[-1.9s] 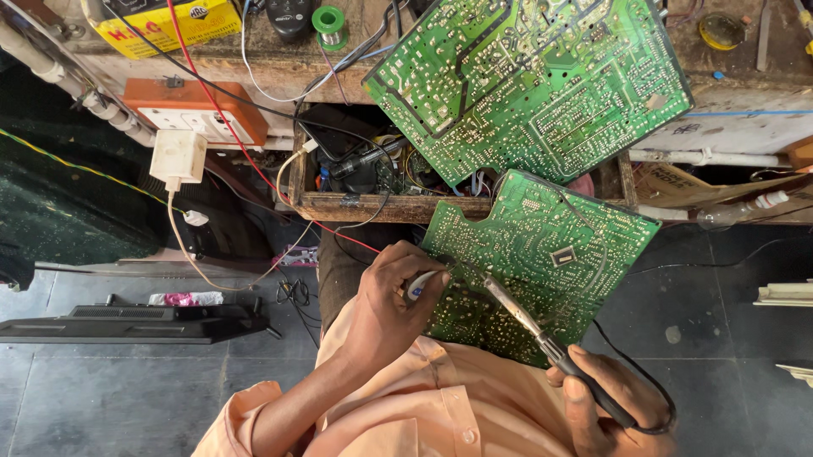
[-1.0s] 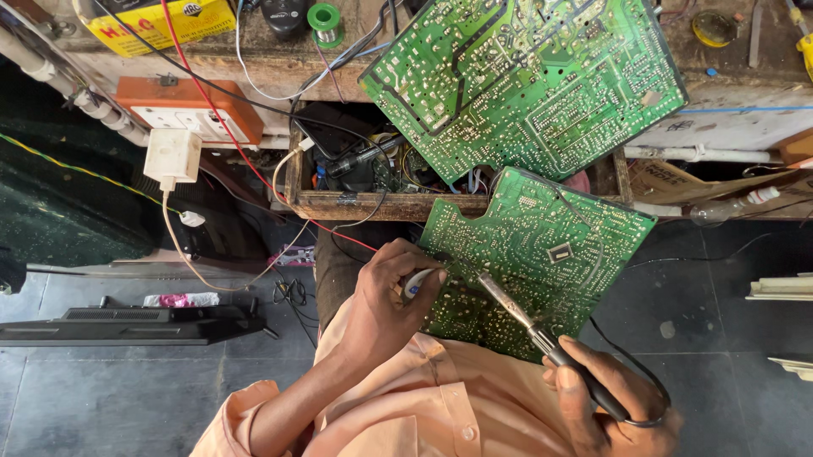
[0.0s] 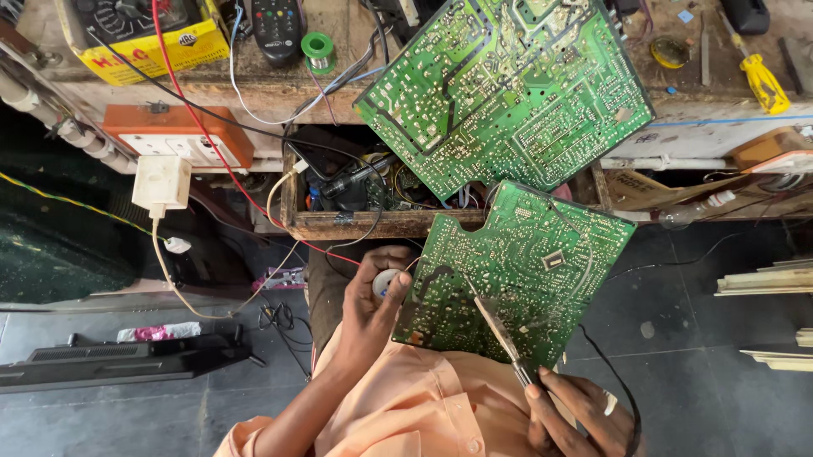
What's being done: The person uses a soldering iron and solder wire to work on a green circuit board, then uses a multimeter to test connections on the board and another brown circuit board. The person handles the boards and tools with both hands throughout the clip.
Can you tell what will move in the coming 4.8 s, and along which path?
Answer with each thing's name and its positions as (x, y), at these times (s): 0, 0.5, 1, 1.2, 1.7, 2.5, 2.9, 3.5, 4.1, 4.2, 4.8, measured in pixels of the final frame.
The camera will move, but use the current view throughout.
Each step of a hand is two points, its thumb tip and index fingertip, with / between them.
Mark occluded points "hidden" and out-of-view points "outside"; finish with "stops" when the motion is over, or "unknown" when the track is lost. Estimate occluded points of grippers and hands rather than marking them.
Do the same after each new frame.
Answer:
soldering iron with black handle: (523, 374) (515, 372) (513, 378) (518, 375) (584, 341) (572, 334) (572, 334) (563, 336) (577, 326) stops
right hand: (534, 396)/(532, 384) (526, 392)/(523, 387) (523, 400)/(520, 393) (532, 403)/(531, 390) (605, 400)/(615, 366) (610, 363)/(601, 337) (608, 363)/(598, 334) (612, 362)/(597, 337) (610, 353)/(602, 323) stops

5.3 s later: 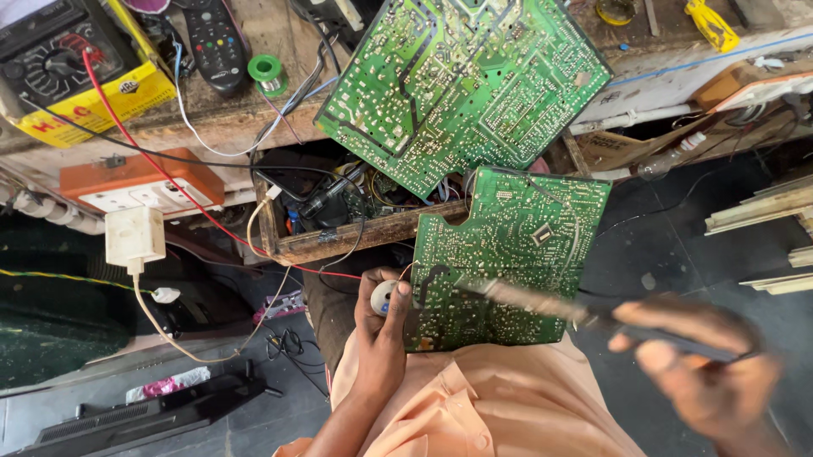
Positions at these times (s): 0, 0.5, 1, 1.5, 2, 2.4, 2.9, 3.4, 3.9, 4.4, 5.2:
soldering iron with black handle: (594, 317) (566, 331) (557, 334) (575, 329) (562, 326) (569, 343) (575, 313) (566, 315) (567, 327) (566, 333) (546, 348)
small white solder wire spool: (384, 298) (386, 299) (385, 299) (384, 298) (385, 300) (383, 300) (378, 297) (371, 307) (415, 302) stops
left hand: (402, 285)/(399, 288) (405, 285)/(403, 288) (405, 285)/(402, 288) (405, 285)/(401, 287) (403, 286)/(399, 291) (401, 288)/(397, 292) (387, 285)/(393, 289) (392, 291)/(393, 284) (430, 295)/(427, 280) (436, 288)/(434, 279) (437, 284)/(434, 277)
right hand: (643, 343)/(629, 306) (590, 349)/(602, 319) (582, 353)/(603, 330) (598, 348)/(621, 325) (585, 346)/(597, 317) (604, 360)/(605, 329) (606, 330)/(606, 298) (601, 331)/(595, 306) (605, 349)/(600, 323) (596, 349)/(595, 324) (569, 371)/(580, 346)

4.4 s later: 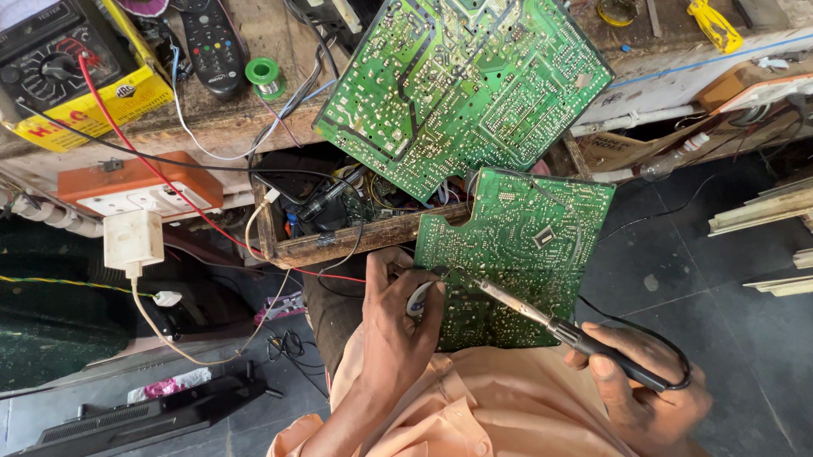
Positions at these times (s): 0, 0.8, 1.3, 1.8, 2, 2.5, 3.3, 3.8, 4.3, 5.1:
soldering iron with black handle: (567, 333) (547, 348) (547, 348) (536, 354) (536, 354) (542, 352) (545, 351) (611, 273) (517, 195) (486, 199)
small white solder wire spool: (419, 298) (417, 298) (418, 293) (417, 294) (416, 294) (418, 295) (419, 294) (379, 282) hidden hidden
smaller circuit board, green with brown component side: (508, 263) (508, 263) (508, 263) (508, 263) (508, 263) (508, 263) (508, 263) (508, 263) (491, 265) (486, 267)
left hand: (436, 288)/(434, 279) (436, 285)/(434, 277) (438, 282)/(436, 276) (438, 283)/(436, 277) (438, 283)/(436, 277) (440, 284)/(438, 277) (442, 287)/(440, 280) (377, 269)/(384, 272) (381, 276)/(425, 256) (409, 275)/(433, 245)
right hand: (597, 349)/(596, 323) (570, 371)/(581, 346) (566, 369)/(583, 347) (547, 389)/(564, 352) (549, 383)/(567, 350) (555, 380)/(573, 355) (556, 387)/(582, 359) (666, 240)/(640, 249) (534, 142)/(534, 166) (485, 155)/(492, 172)

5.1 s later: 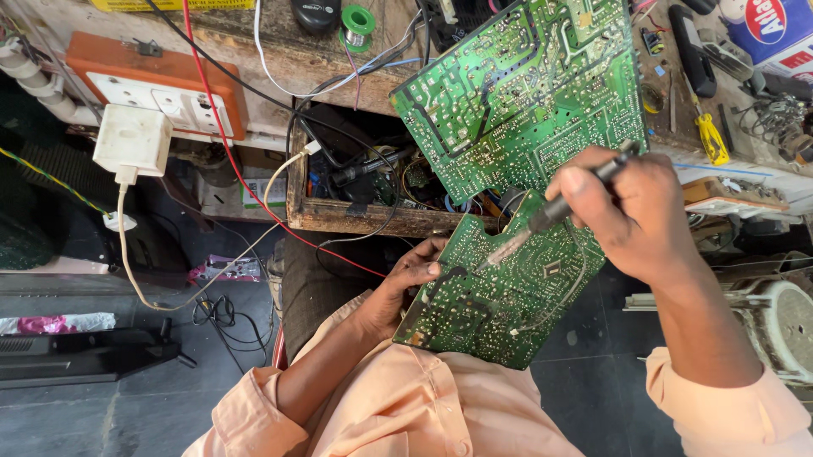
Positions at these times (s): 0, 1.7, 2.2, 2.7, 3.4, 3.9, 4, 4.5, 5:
soldering iron with black handle: (549, 216) outside hidden hidden hidden hidden hidden hidden hidden
small white solder wire spool: hidden hidden (353, 259) (368, 234) (387, 201) stops
smaller circuit board, green with brown component side: (498, 284) (534, 288) (534, 288) (534, 288) (546, 317) (549, 336) (535, 333) (521, 327) (510, 323)
left hand: (438, 270)/(460, 249) (346, 251)/(367, 251) (381, 253)/(385, 203) (402, 219)/(395, 196) (431, 309)/(434, 285) (445, 349)/(465, 328) (433, 338)/(447, 321) (421, 332)/(427, 319) (426, 324)/(434, 322)
right hand: (569, 175)/(558, 194) outside unknown

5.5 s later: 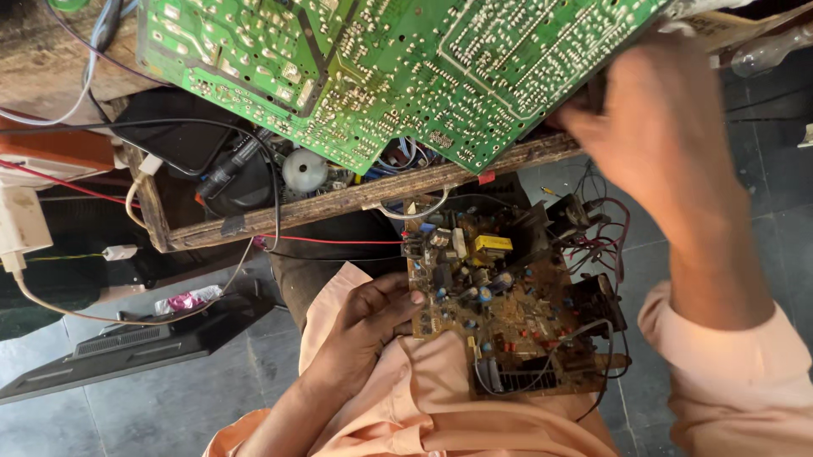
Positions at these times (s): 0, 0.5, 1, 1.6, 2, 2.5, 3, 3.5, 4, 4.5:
metal tweezers: hidden hidden hidden hidden hidden (680, 46) (519, 270) (513, 271) (508, 274) (507, 275)
right hand: (575, 103)/(581, 64) (555, 112)/(552, 91) (560, 53)/(552, 48) (561, 72)/(557, 70) (546, 64)/(543, 67) (694, 95)/(684, 72) (525, 275)/(536, 261) (512, 282)/(523, 267) (510, 284)/(518, 272) (505, 279)/(521, 275)

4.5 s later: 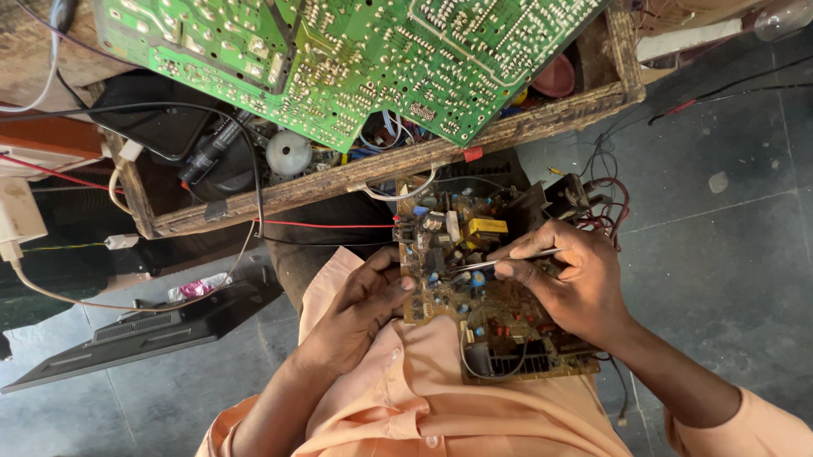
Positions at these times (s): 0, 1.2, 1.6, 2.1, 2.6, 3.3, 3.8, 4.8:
smaller circuit board, green with brown component side: (500, 284) (499, 284) (498, 284) (499, 289) (511, 279) (642, 251) (557, 232) (529, 200)
metal tweezers: (504, 260) (507, 262) (527, 250) (515, 270) hidden hidden hidden (515, 214)
left hand: (408, 282)/(424, 262) (407, 284)/(424, 261) (408, 287)/(397, 243) (436, 285)/(442, 266) (433, 279)/(430, 263) (543, 259)/(549, 241) (365, 296)/(368, 283) (339, 265)/(347, 275)
right hand: (503, 264)/(519, 260) (514, 260)/(538, 261) (537, 253)/(556, 246) (537, 266)/(555, 260) (615, 289)/(611, 302) (706, 288)/(683, 297) (569, 270)/(558, 278) (552, 227)/(550, 223)

